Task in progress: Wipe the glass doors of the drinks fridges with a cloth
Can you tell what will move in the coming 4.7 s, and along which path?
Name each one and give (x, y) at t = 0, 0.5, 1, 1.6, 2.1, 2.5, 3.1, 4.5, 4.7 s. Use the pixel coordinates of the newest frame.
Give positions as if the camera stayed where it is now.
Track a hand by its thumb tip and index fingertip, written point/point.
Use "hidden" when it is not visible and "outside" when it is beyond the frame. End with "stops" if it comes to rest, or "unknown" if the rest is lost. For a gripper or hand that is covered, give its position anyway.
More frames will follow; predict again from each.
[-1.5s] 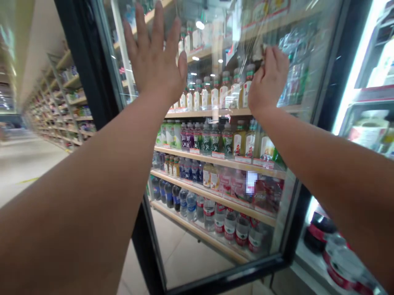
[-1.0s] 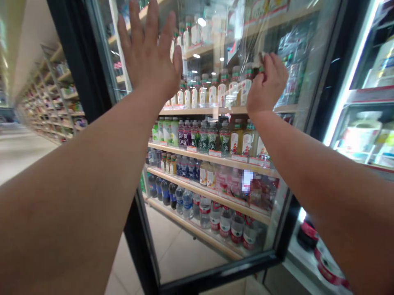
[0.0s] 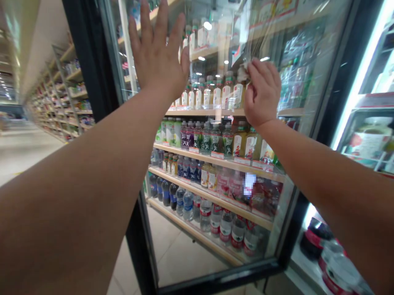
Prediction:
crumpled beige patterned cloth: (245, 71) (252, 72) (242, 77) (252, 73) (235, 84) (234, 87) (240, 83) (208, 67) (215, 79)
left hand: (188, 53)/(185, 16) (189, 51)/(185, 16) (189, 49)/(186, 17) (187, 56)/(183, 16) (187, 52)/(187, 17) (187, 51)/(186, 17) (188, 51)/(187, 18) (205, 96)/(211, 67) (199, 105)/(215, 83)
right hand: (249, 89)/(245, 65) (254, 86)/(251, 64) (244, 92)/(239, 70) (252, 92)/(249, 67) (243, 99)/(232, 78) (242, 100)/(233, 79) (243, 98)/(237, 76) (222, 36)/(207, 20) (236, 74)/(237, 62)

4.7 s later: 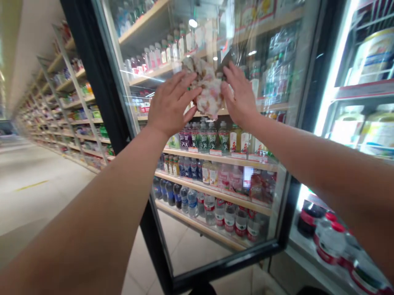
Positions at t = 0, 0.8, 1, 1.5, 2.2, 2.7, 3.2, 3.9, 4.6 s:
crumpled beige patterned cloth: (205, 87) (220, 86) (211, 88) (182, 81) (183, 84) (167, 76) (155, 30) (169, 33) (154, 41)
left hand: (193, 111)/(205, 90) (222, 103)/(231, 88) (226, 111)/(236, 88) (202, 107)/(204, 83) (200, 110)/(204, 83) (192, 104)/(190, 75) (189, 55)/(167, 13) (202, 55)/(188, 10) (182, 64)/(169, 30)
right hand: (222, 82)/(223, 69) (238, 113)/(237, 93) (237, 113)/(236, 93) (238, 114)/(237, 93) (238, 114)/(238, 94) (260, 53)/(269, 28) (262, 49)/(272, 25) (261, 54)/(271, 27) (261, 53)/(270, 27)

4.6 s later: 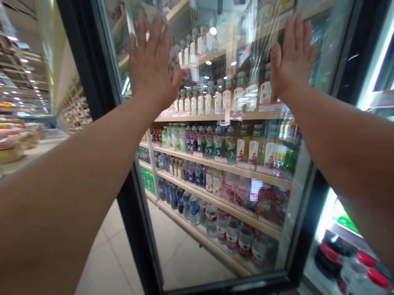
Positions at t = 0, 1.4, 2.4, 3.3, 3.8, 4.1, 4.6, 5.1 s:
crumpled beige patterned cloth: (153, 39) (231, 75) (242, 104) (251, 110) (246, 84) (258, 97) (244, 83) (245, 97)
left hand: (183, 64)/(171, 27) (245, 104)/(257, 66) (250, 133)/(256, 106) (249, 140)/(261, 117) (250, 113)/(262, 83) (260, 126)/(274, 97) (250, 114)/(259, 76) (255, 128)/(256, 94)
right hand: (277, 51)/(289, 20) (276, 96)/(287, 71) (275, 114)/(283, 93) (275, 115)/(283, 94) (276, 115)/(284, 93) (276, 115)/(284, 93) (276, 116)/(283, 94) (273, 76)/(280, 51)

